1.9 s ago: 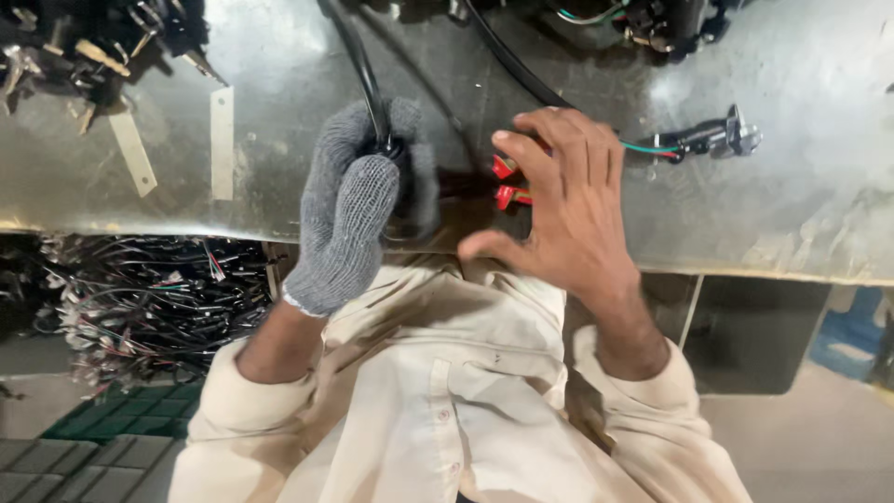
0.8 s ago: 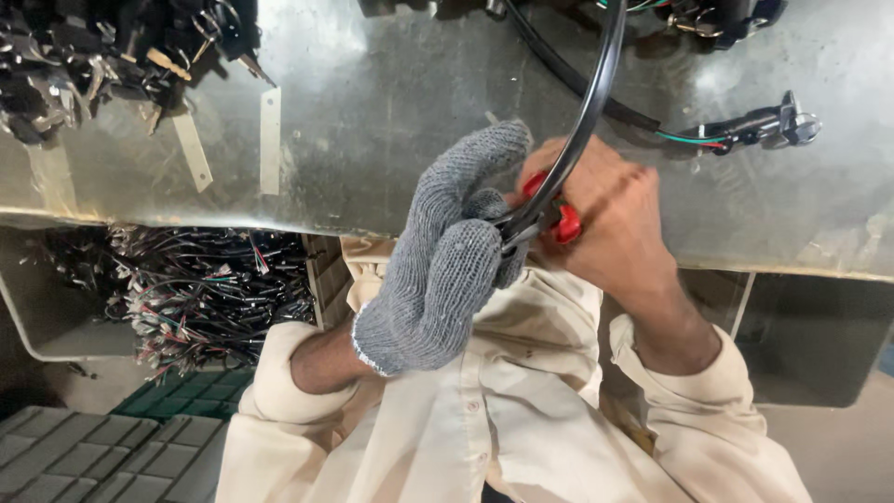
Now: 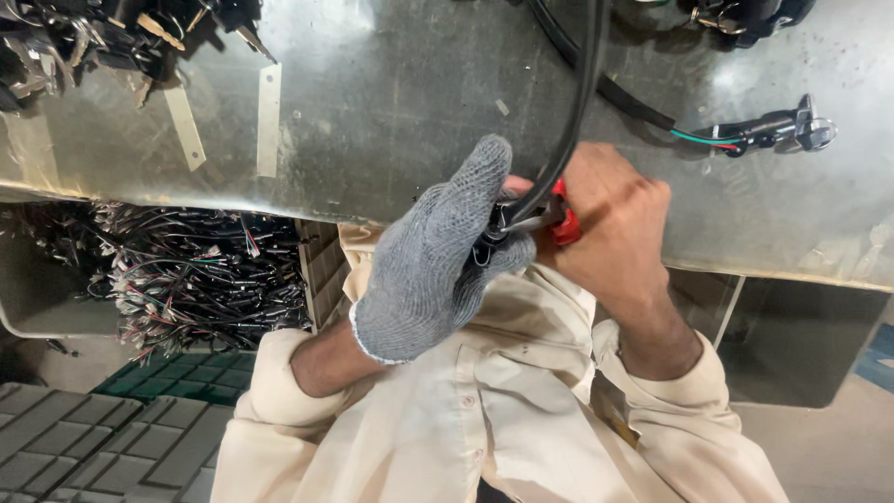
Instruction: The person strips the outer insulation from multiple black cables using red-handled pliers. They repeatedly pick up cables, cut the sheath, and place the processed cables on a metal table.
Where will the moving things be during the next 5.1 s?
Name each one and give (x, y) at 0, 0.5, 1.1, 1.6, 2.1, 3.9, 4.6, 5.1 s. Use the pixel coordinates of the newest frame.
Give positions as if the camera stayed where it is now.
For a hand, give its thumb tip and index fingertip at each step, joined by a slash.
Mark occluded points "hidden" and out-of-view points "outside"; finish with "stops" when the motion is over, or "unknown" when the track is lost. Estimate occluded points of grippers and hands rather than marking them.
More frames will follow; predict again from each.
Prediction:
red-handled long-nose pliers: (550, 214) (565, 231) (540, 232) (538, 174) (536, 108) stops
black cable with key switch: (584, 91) (640, 103) (640, 94) (680, 125) hidden hidden hidden hidden
left hand: (529, 255)/(499, 154) (529, 259)/(519, 173) (481, 215)/(493, 153) (523, 288)/(530, 174) unknown
right hand: (511, 195)/(552, 189) (530, 207)/(561, 199) (516, 233)/(525, 197) (471, 204)/(523, 179) (538, 60)/(577, 11) unknown

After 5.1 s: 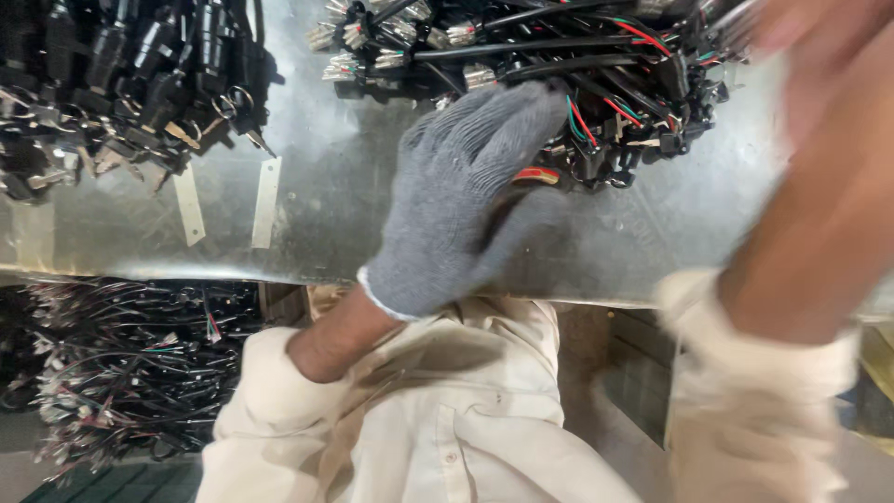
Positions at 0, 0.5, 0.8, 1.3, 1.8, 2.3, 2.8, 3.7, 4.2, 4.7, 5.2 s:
black cable with key switch: hidden (469, 305) (448, 254) (628, 332) (577, 167) (346, 255) (319, 201) (364, 176) (355, 170) (377, 168) (491, 151)
left hand: (541, 204)/(549, 113) (539, 227)/(557, 206) (450, 234)/(461, 195) (583, 366)/(590, 368) (511, 265)/(516, 244) (480, 262)/(460, 225) (502, 265)/(479, 198) (494, 256)/(475, 204) (491, 253)/(480, 222) (487, 256)/(455, 193) (503, 283)/(491, 217)

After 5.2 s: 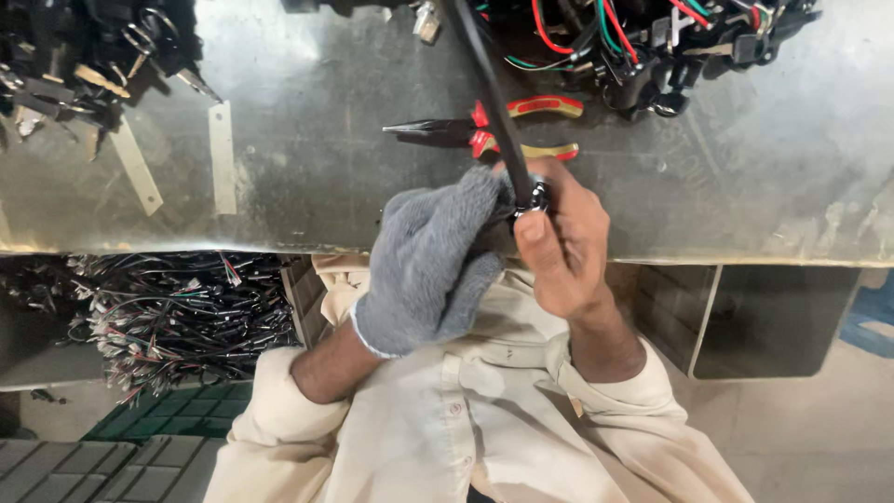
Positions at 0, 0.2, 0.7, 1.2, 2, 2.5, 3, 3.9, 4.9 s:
red-handled long-nose pliers: (481, 131) (481, 131) (481, 131) (481, 131) (565, 205) (500, 216) (499, 214) (511, 230) (527, 178)
black cable with key switch: (482, 77) (411, 100) (349, 115) (445, 47) (616, 73) (627, 138) (620, 93) (629, 143) hidden
left hand: (500, 254)/(481, 174) (517, 260)/(493, 177) (483, 282)/(501, 233) (477, 205)/(485, 152) (441, 249)/(468, 204) (440, 246)/(454, 168) (490, 264)/(454, 169) (487, 298)/(485, 187) (309, 144)/(221, 73)
right hand: (530, 224)/(511, 181) (524, 241)/(499, 211) (495, 257)/(474, 213) (491, 220)/(510, 154) (513, 212)/(514, 156) (460, 195)/(508, 192) (478, 207)/(491, 189) (465, 224)/(501, 205) (752, 1)/outside

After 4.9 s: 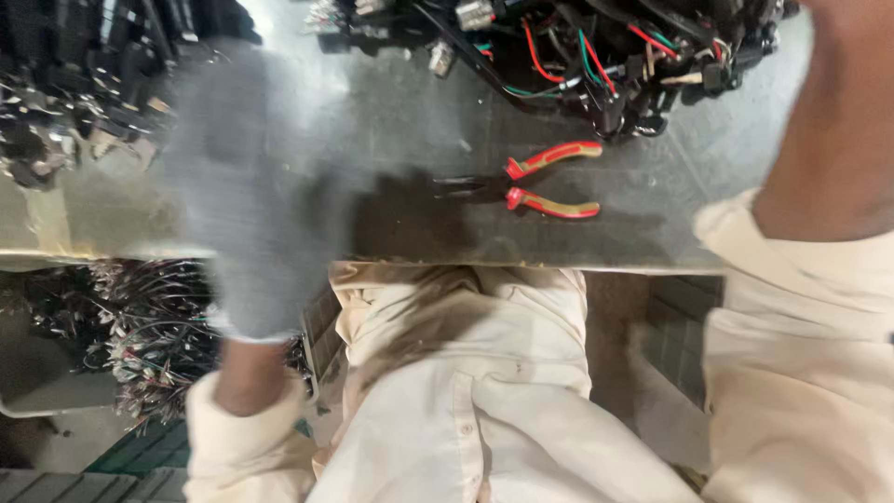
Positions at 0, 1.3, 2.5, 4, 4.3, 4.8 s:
black cable with key switch: hidden (432, 214) (350, 199) (306, 152) (310, 165) (415, 242)
left hand: (338, 162)/(271, 99) (471, 215)/(511, 185) (476, 219)/(466, 184) (482, 248)/(475, 207) (489, 278)/(501, 209) (482, 280)/(489, 264)
right hand: (721, 40)/(755, 27) (512, 268)/(513, 236) (509, 248)/(506, 194) (510, 244)/(487, 246) (494, 257)/(470, 239) (480, 293)/(457, 245)

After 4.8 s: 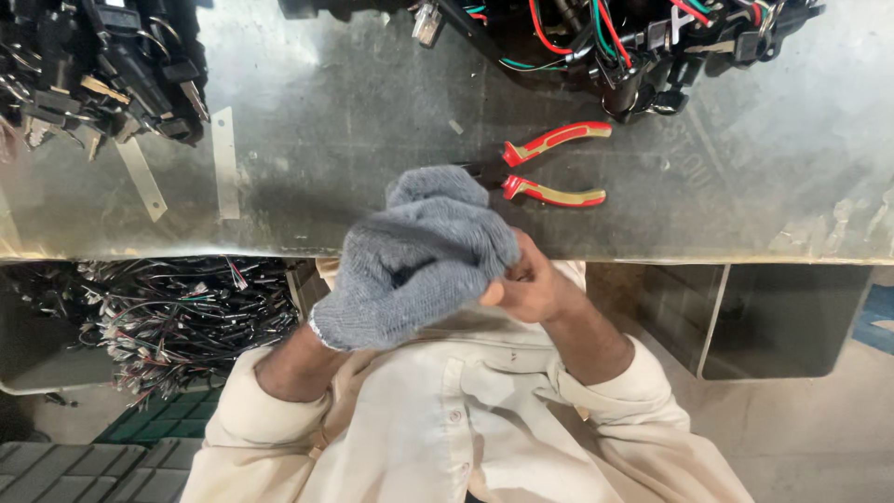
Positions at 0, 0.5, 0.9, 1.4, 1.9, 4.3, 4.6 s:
red-handled long-nose pliers: (513, 170) (513, 170) (644, 180) (497, 221) (496, 233) (505, 169) (505, 169)
black cable with key switch: (405, 235) (366, 85) (567, 99) (565, 90) (508, 85) (22, 4) (22, 4)
left hand: (476, 285)/(484, 267) (404, 210)/(413, 158) (466, 258)/(487, 209) (439, 266)/(434, 168) (472, 267)/(430, 182) (493, 189)/(491, 111) (534, 135)/outside
right hand: (476, 285)/(451, 231) (462, 241)/(515, 135) (546, 206)/(536, 173) (454, 202)/(510, 194) (487, 229)/(485, 197) unknown

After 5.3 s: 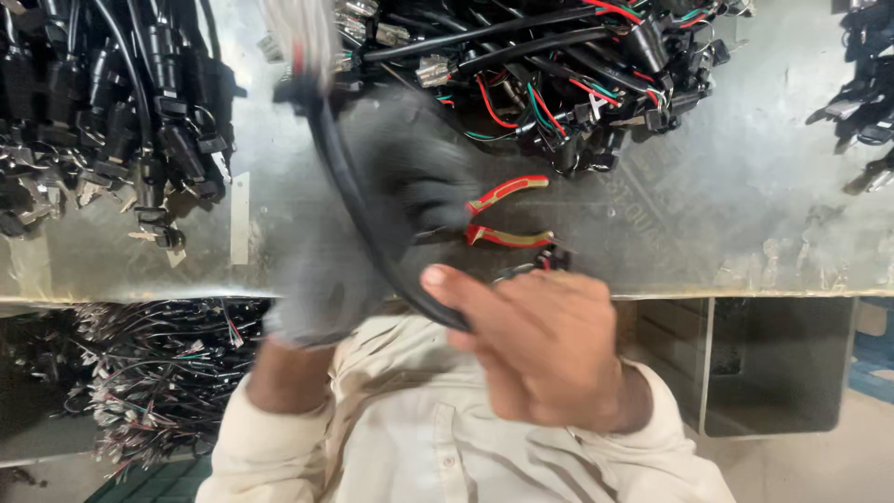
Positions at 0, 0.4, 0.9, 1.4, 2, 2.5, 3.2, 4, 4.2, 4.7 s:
red-handled long-nose pliers: (475, 219) (475, 219) (475, 219) (475, 219) (475, 219) (475, 219) (475, 219) (475, 219) (474, 216) (460, 265)
black cable with key switch: (388, 265) (337, 215) (617, 298) (440, 147) (292, 194) (403, 152) (365, 208) (363, 134) (463, 132) (561, 217)
left hand: (383, 220)/(402, 170) (441, 292)/(426, 253) (559, 327)/(535, 277) (443, 276)/(473, 243) (464, 270)/(415, 197) (460, 277)/(438, 207) (462, 320)/(473, 270) (394, 266)/(378, 215) (409, 284)/(406, 236) (412, 293)/(426, 243)
right hand: (447, 324)/(437, 272) (488, 285)/(505, 236) (790, 423)/(765, 396) (491, 247)/(480, 219) (488, 262)/(478, 224) (490, 251)/(481, 218) (476, 302)/(443, 270) (437, 276)/(463, 193) (474, 252)/(501, 200) (438, 264)/(472, 241)

